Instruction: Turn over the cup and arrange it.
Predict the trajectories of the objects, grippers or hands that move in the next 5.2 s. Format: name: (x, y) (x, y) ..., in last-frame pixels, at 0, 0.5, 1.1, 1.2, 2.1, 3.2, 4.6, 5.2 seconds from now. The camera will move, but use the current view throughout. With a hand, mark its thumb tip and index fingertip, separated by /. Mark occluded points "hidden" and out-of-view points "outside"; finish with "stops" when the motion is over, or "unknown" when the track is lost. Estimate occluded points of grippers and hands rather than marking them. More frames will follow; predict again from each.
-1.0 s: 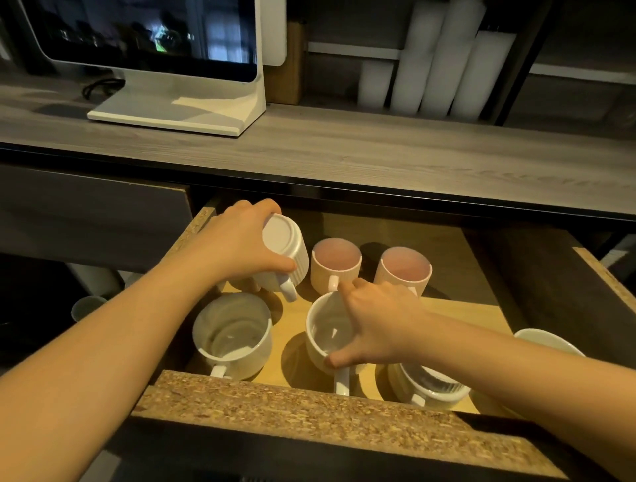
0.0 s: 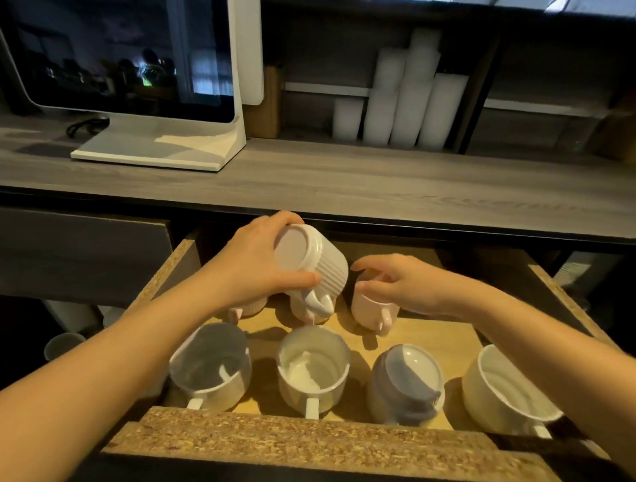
ribbed white mug: (312, 264) (427, 245) (453, 263) (463, 275) (451, 304) (454, 305) (465, 308) (465, 308)
smooth white mug with stepped base: (406, 386) (406, 386) (406, 386) (406, 386) (406, 386) (406, 386) (414, 244) (433, 299)
left hand: (322, 278)/(309, 222) (424, 261)/(416, 207) (403, 299)/(401, 249) (386, 304)/(385, 260) (399, 295)/(382, 262) (409, 290)/(400, 259) (398, 242)/(391, 218) (376, 281)/(380, 265)
right hand: (348, 284)/(344, 264) (460, 274)/(415, 240) (465, 274)/(461, 237) (467, 283)/(469, 246) (444, 314)/(451, 282) (435, 298)/(440, 276) (434, 280)/(396, 238) (438, 314)/(420, 267)

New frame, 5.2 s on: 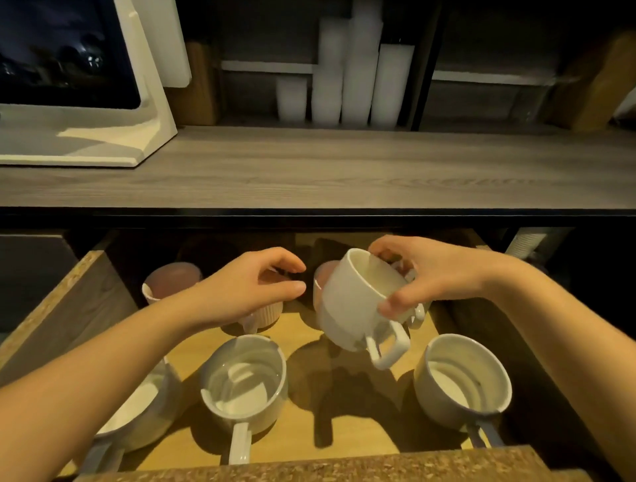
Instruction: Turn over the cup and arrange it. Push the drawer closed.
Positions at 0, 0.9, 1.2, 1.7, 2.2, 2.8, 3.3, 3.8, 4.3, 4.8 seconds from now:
smooth white mug with stepped base: (363, 302) (346, 383) (348, 386) (346, 403) (346, 403) (346, 403) (346, 403) (346, 403) (346, 403) hidden
wooden drawer with dark front: (303, 388) (303, 388) (303, 388) (303, 388) (303, 388) (311, 384) (311, 334) (313, 296) (309, 296) (308, 285)
left hand: (309, 283)/(315, 264) (293, 399)/(281, 351) (295, 398)/(282, 349) (300, 340)/(288, 305) (299, 469)/(308, 399) (297, 464)/(290, 390) (297, 342)/(278, 301) (304, 268)/(280, 189) (305, 262)/(290, 195) (297, 251)/(275, 215)
right hand: (372, 317)/(358, 262) (347, 414)/(326, 326) (346, 417)/(328, 335) (323, 327)/(324, 288) (319, 468)/(314, 394) (336, 408)/(337, 363) (333, 296)/(342, 287) (331, 232)/(343, 204) (338, 224)/(346, 213) (340, 202)/(354, 206)

